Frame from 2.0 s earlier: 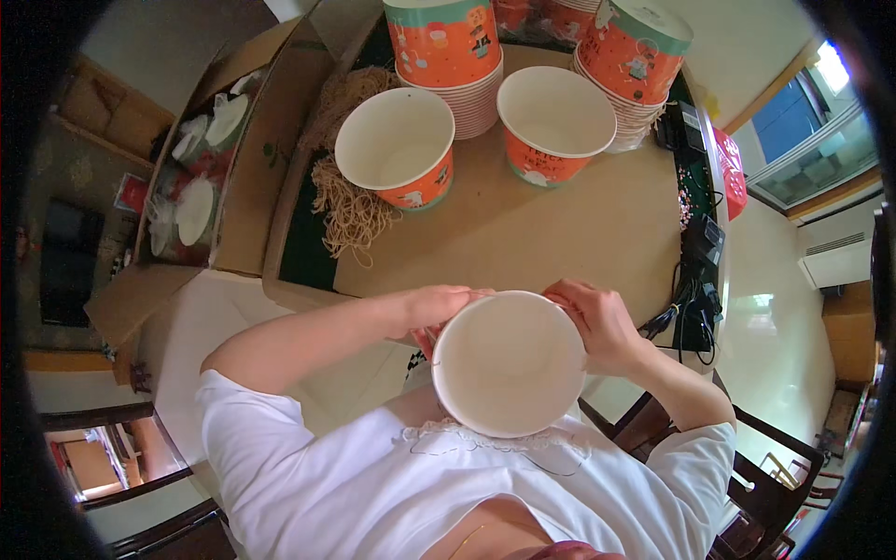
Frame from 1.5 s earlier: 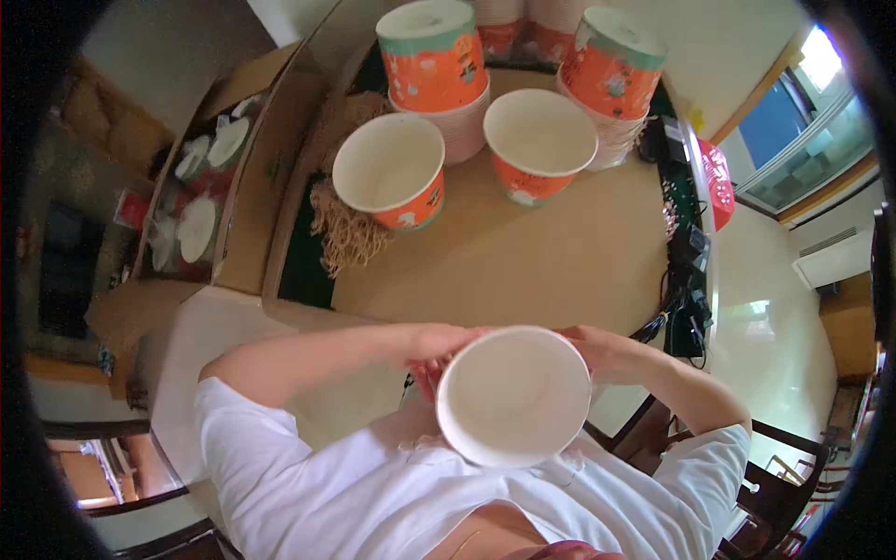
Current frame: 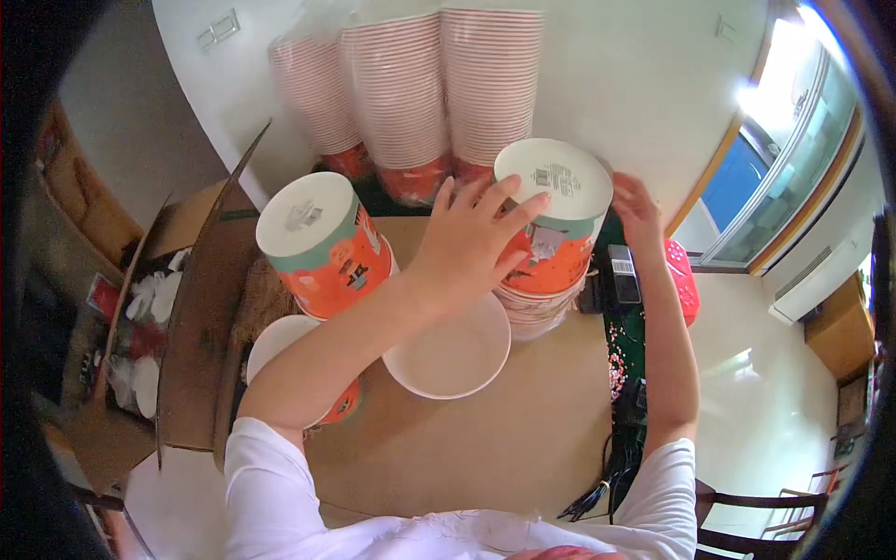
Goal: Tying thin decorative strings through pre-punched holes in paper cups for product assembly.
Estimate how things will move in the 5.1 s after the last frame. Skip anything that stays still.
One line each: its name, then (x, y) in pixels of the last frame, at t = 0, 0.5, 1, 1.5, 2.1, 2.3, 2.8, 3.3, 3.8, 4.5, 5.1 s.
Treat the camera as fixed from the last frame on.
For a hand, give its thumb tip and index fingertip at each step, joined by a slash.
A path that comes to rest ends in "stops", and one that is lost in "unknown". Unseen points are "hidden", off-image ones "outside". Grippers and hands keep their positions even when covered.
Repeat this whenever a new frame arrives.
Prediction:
orange and teal paper cup: (301, 368) (301, 368) (365, 371) (379, 396) stops
orange and teal paper cup: (447, 339) (443, 333) (467, 374) (501, 371) stops
thin tan string: hidden hidden hidden hidden (344, 479) (358, 483) (405, 500) (379, 494) (399, 503) (395, 509) (394, 509)
left hand: (515, 253)/(546, 189) (367, 360)/(355, 307) (355, 438)/(331, 421) (326, 463)/(317, 453) (378, 512)/(369, 503) (392, 519)/(386, 510) (428, 542)/(423, 537) (369, 503)/(370, 493) (388, 507)/(387, 505) (384, 501)/(386, 510) (374, 499)/(377, 506)
right hand: (618, 210)/(608, 173) (470, 376)/(453, 341) (456, 442)/(434, 421) (402, 454)/(380, 440) (370, 485)/(368, 490) (371, 489)/(369, 490) (383, 474)/(373, 466) (407, 492)/(388, 464) (415, 503)/(411, 494) (403, 508)/(397, 499) (407, 501)/(404, 497)

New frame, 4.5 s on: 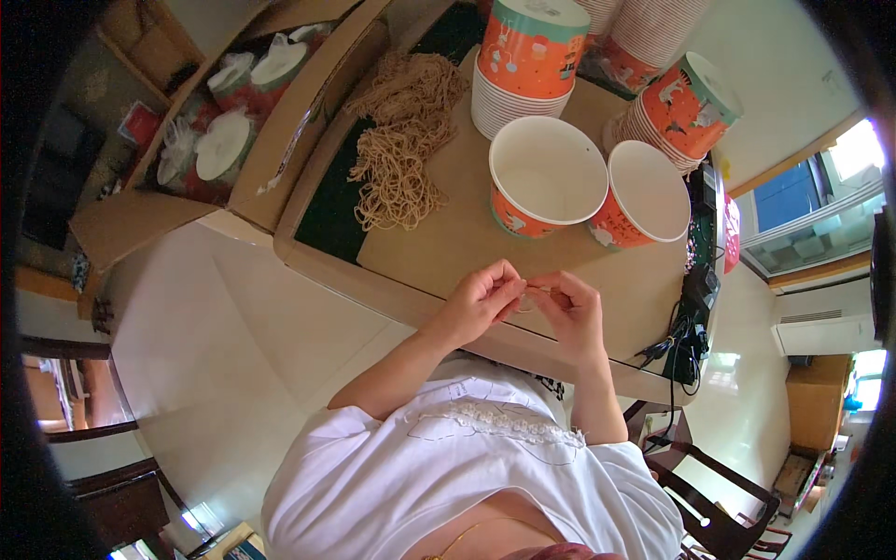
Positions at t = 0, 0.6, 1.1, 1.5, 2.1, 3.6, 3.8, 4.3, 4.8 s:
orange and teal paper cup: (547, 176) (547, 176) (547, 176) (547, 176) (547, 176) (532, 179) (527, 198) (518, 214) (516, 217)
thin tan string: (526, 295) (525, 296) (527, 296) (530, 297) (531, 296) (577, 294) (583, 286) (577, 273) (566, 255)
left hand: (522, 282)/(517, 295) (514, 277)/(510, 288) (525, 282)/(519, 293) (525, 285)/(521, 290) (528, 281)/(521, 294) (480, 201)/(494, 190) (519, 229)/(517, 218) (541, 264)/(547, 247) (556, 257)/(559, 251)
right hand: (532, 297)/(530, 285) (539, 290)/(538, 284) (534, 294)/(535, 286) (534, 295)/(536, 286) (535, 293)/(535, 286) (560, 278)/(565, 271) (569, 273)/(575, 267) (564, 264)/(578, 258) (569, 263)/(577, 255)

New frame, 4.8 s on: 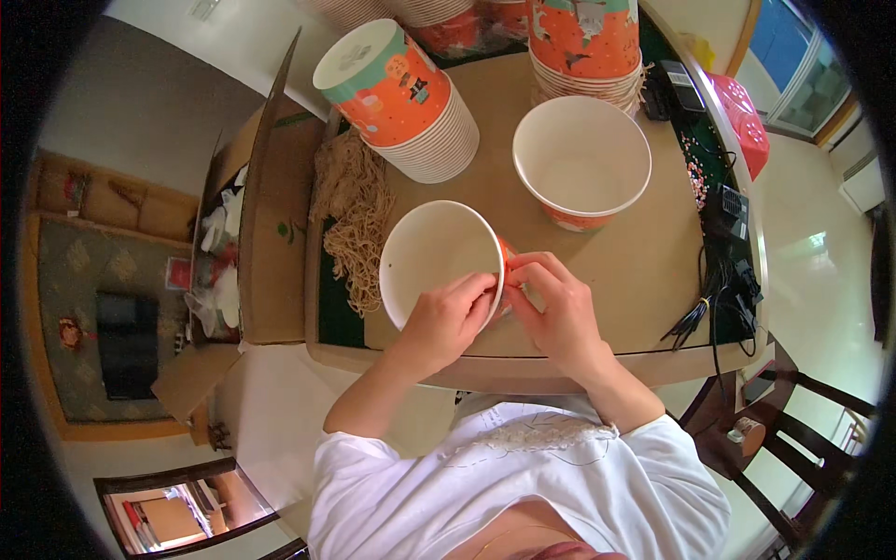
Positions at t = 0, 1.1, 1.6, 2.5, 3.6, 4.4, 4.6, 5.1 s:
orange and teal paper cup: (448, 267) (461, 281) (461, 281) (436, 280) (455, 258) (423, 290) stops
thin tan string: (503, 287) (499, 295) (502, 292) (479, 315) (481, 299) (489, 306) stops
left hand: (491, 295)/(494, 285) (492, 269)/(493, 278) (512, 289)/(506, 290) (458, 355)/(439, 333) (474, 306)/(465, 305) (479, 319)/(477, 313) (489, 312)/(482, 306) (474, 312)/(479, 311)
right hand: (511, 292)/(515, 281) (499, 286)/(501, 268) (511, 278)/(515, 272) (490, 290)/(494, 283) (498, 293)/(504, 290) (501, 292)/(506, 286) (504, 298)/(507, 292) (502, 288)/(505, 284)

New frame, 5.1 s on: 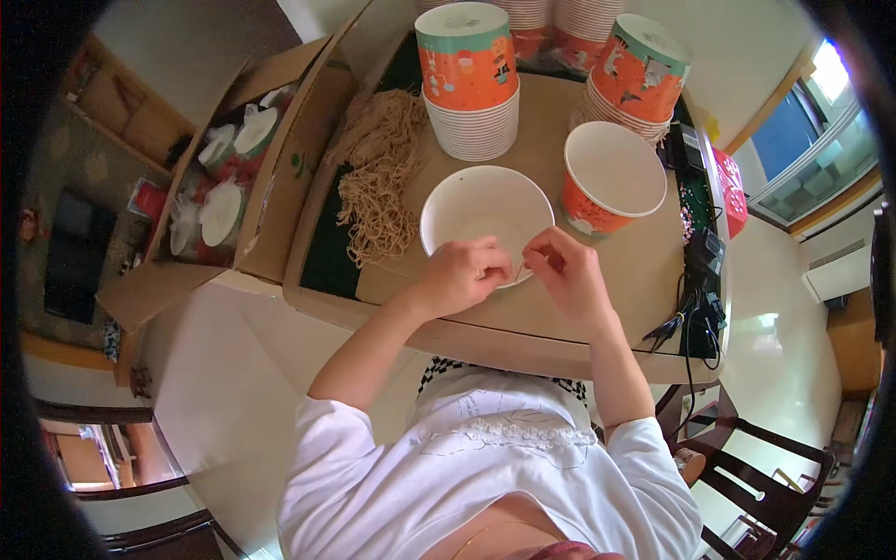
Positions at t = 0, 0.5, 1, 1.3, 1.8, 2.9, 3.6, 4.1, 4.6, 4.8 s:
thin tan string: (518, 273) (522, 267) (522, 269) (520, 268) (515, 263) (492, 288) stops
left hand: (499, 273)/(505, 274) (508, 273)/(522, 265) (505, 266)/(506, 268) (502, 263)/(503, 265) stops
right hand: (531, 257)/(534, 254) (531, 254)/(533, 252) (531, 254)/(532, 249) (530, 253)/(528, 248) (528, 254)/(528, 248) (516, 269)/(514, 254) (514, 264)/(521, 261) stops

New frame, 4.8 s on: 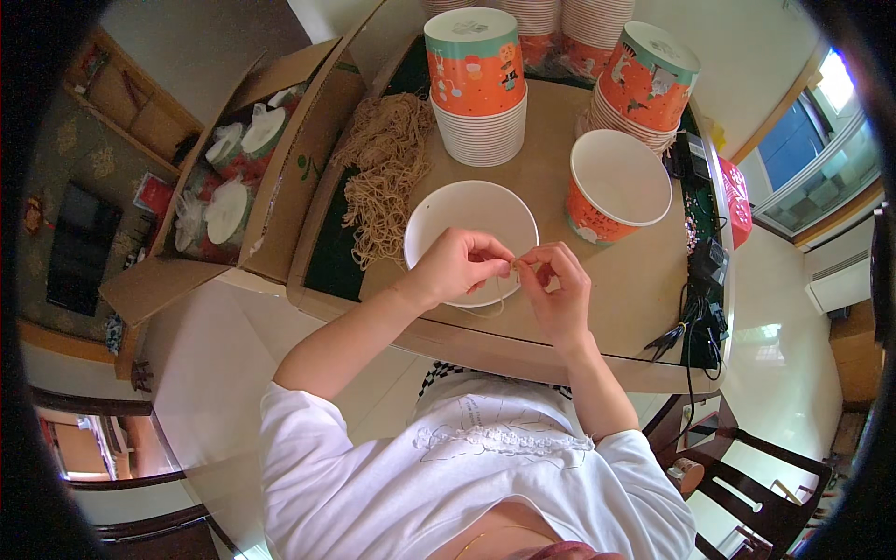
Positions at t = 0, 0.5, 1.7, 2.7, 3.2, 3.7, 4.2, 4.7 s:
thin tan string: (500, 293) (499, 294) (500, 293) (492, 293) (500, 270) (504, 260) (498, 291) (487, 292)
left hand: (506, 268)/(511, 266) (501, 263)/(503, 265) (504, 269)/(502, 264) (504, 262)/(502, 262) (501, 246)/(494, 252) (504, 244)/(496, 240) (502, 266)/(501, 266) (499, 257)/(497, 253)

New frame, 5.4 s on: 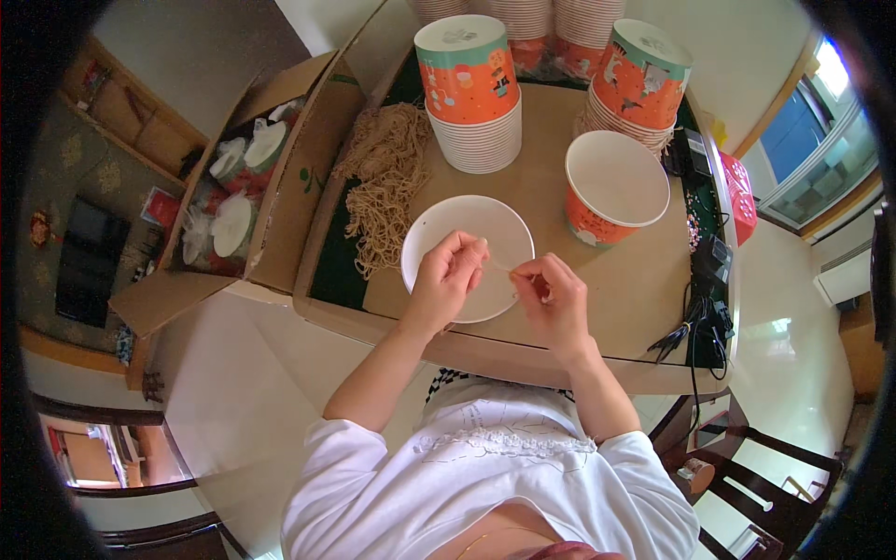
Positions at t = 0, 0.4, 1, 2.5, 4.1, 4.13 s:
thin tan string: (498, 266) (503, 269) (508, 269) (482, 271) (480, 287) (477, 286)
left hand: (488, 253)/(484, 259) (498, 260)/(493, 267) (507, 262)/(506, 262) (484, 254)/(482, 235) (467, 257)/(460, 235) (458, 256)/(453, 234)
right hand: (515, 279)/(520, 276) (514, 279)/(519, 277) (520, 278)/(524, 280) (506, 286)/(498, 275) (502, 315)/(504, 308) (504, 314)/(506, 307)

